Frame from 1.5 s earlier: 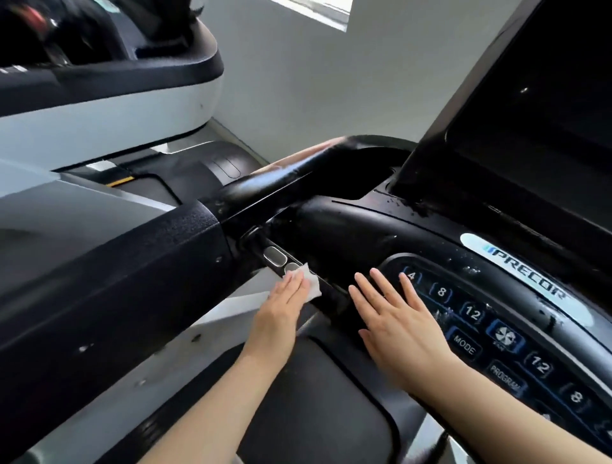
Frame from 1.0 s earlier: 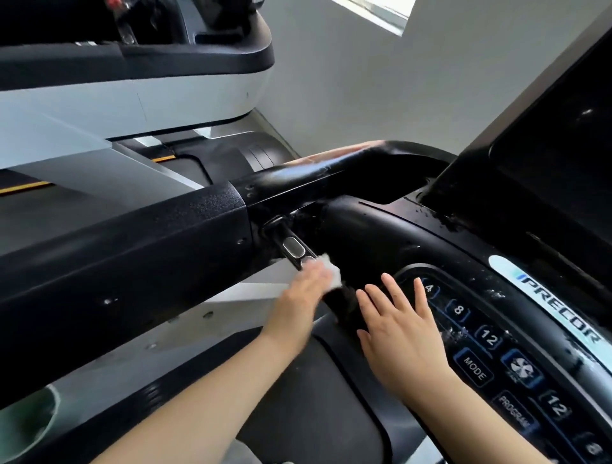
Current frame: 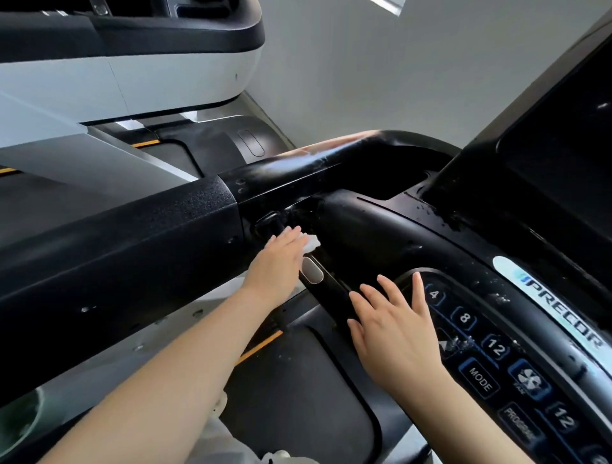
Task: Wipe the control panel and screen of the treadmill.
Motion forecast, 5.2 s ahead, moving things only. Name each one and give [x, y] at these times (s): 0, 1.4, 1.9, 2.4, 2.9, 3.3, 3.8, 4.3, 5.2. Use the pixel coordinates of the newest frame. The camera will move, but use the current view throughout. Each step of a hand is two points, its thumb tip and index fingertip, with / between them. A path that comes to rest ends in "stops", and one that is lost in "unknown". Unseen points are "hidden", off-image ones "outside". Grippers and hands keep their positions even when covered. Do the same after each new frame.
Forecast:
small white cleaning wipe: [308, 243] [312, 257] [297, 259] [269, 239] [294, 277] [320, 313] [261, 286] [258, 248] [260, 259]
left hand: [298, 246]/[307, 224] [293, 264]/[305, 247] [304, 273]/[292, 245] [282, 245]/[265, 233] [303, 281]/[308, 300] [319, 316]/[329, 330] [258, 289]/[273, 291] [214, 276]/[237, 251] [216, 279]/[233, 256]
right hand: [354, 324]/[361, 306] [318, 307]/[324, 289] [333, 318]/[341, 301] [350, 328]/[358, 309] [344, 329]/[354, 308] [337, 351]/[344, 312] [263, 298]/[257, 286] [248, 255]/[259, 238] [253, 252]/[264, 244]

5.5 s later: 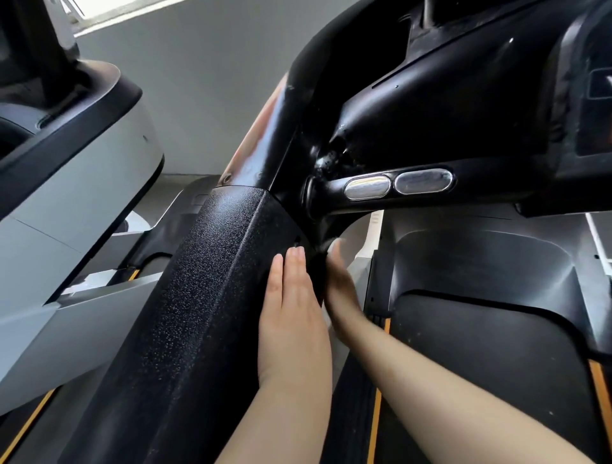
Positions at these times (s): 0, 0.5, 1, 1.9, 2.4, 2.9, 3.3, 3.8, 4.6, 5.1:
small white cleaning wipe: [334, 246] [333, 223] [306, 239] [342, 141] [337, 191] [352, 196] [344, 190] [345, 188] [344, 90] [367, 83]
left hand: [322, 306]/[317, 256] [308, 295]/[304, 237] [306, 302]/[295, 233] [362, 248]/[356, 168] [340, 233]/[353, 151] [342, 300]/[346, 198] [337, 248]/[351, 157] [339, 247]/[351, 158] [338, 209]/[345, 141] [361, 180]/[344, 119]
right hand: [329, 237]/[314, 241] [319, 228]/[303, 227] [322, 256]/[300, 235] [377, 139]/[347, 145] [411, 182]/[362, 187] [396, 203]/[359, 213] [400, 178]/[371, 180] [391, 188]/[351, 201] [361, 121]/[329, 108] [387, 111]/[350, 97]

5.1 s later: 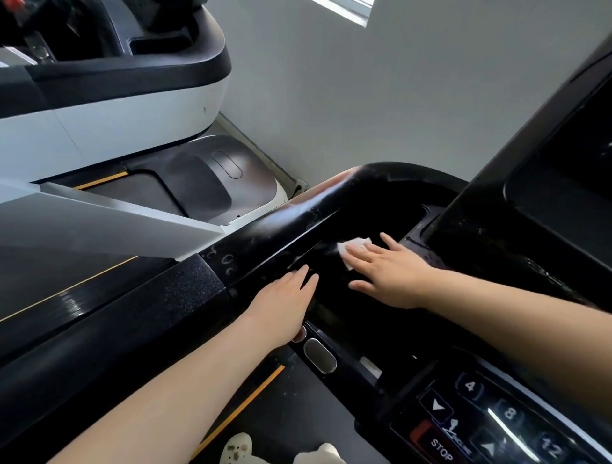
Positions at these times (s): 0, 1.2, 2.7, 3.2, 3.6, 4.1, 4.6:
small white cleaning wipe: [353, 251] [387, 275] [391, 289] [400, 308] [396, 317] [390, 328] [363, 315]
left hand: [297, 312]/[320, 262] [361, 286]/[364, 231] [361, 304]/[399, 291] [370, 316]/[412, 311] unknown
right hand: [348, 282]/[339, 246] [407, 307]/[390, 292] [454, 289]/[435, 268] [470, 291]/[439, 271] [470, 292]/[439, 271] [469, 298]/[440, 272] [469, 298]/[441, 273]

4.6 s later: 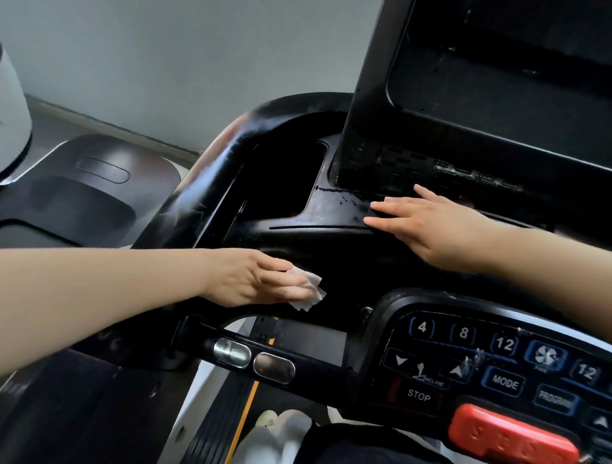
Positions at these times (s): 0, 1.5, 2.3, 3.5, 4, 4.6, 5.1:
small white cleaning wipe: [306, 289] [261, 291] [355, 297] [321, 203] [331, 179] [334, 141] [336, 138]
left hand: [277, 304]/[305, 293] [234, 284]/[253, 288] [317, 298]/[340, 296] [335, 232]/[329, 198] [340, 202]/[336, 170] [323, 165]/[339, 137] [319, 168]/[345, 131]
right hand: [394, 229]/[360, 213] [394, 232]/[360, 214] [391, 229]/[357, 213] [429, 241]/[412, 216] [430, 238]/[411, 214] [421, 225]/[408, 211] [414, 215]/[401, 199]

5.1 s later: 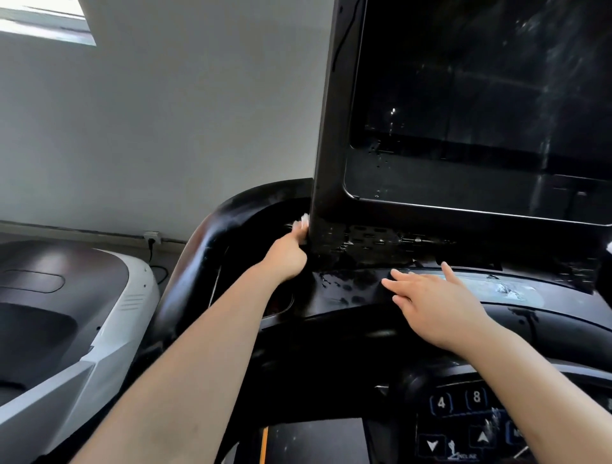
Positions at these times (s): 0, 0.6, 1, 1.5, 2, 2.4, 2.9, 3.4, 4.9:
small white cleaning wipe: [303, 223] [322, 277] [381, 286] [403, 286] [406, 326] [372, 338] [384, 344] [411, 337] [450, 333]
left hand: [294, 253]/[309, 214] [332, 305]/[328, 266] [382, 313]/[392, 273] [406, 316]/[414, 273] [376, 352]/[406, 338] [329, 358]/[362, 346] [351, 355]/[362, 350] [379, 351]/[380, 344] [374, 367]/[388, 327]
right hand: [395, 288]/[378, 272] [408, 295]/[388, 273] [449, 313]/[430, 286] [452, 315]/[431, 288] [456, 316]/[431, 288] [461, 316]/[432, 289] [505, 332]/[473, 318] [502, 324]/[475, 310] [496, 336]/[462, 347]

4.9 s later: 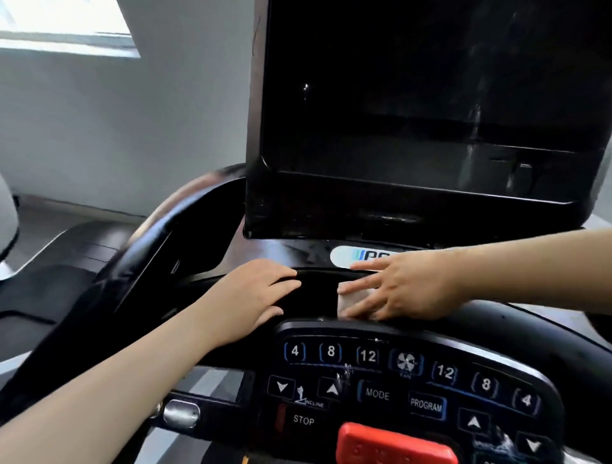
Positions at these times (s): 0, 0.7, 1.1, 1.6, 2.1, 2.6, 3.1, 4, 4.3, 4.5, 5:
small white cleaning wipe: [352, 301] [368, 300] [367, 299] [409, 299] [456, 320] [407, 309] [409, 303] [486, 317] [603, 367] [543, 342] [577, 349]
left hand: [274, 324]/[292, 290] [249, 302]/[303, 280] [254, 298]/[308, 276] [251, 300]/[306, 275] [295, 284]/[330, 270] [358, 304]/[358, 278] [398, 304]/[394, 281] [469, 322]/[467, 301] [474, 328]/[479, 310] [490, 335]/[490, 315] [489, 333]/[488, 316]
right hand: [390, 307]/[367, 319] [397, 315]/[370, 309] [395, 316]/[371, 313] [431, 311]/[394, 303] [488, 338]/[447, 328] [444, 324]/[412, 318] [445, 318]/[402, 303] [503, 334]/[475, 290] [590, 381]/outside [540, 365]/[546, 321] [573, 366]/[579, 329]

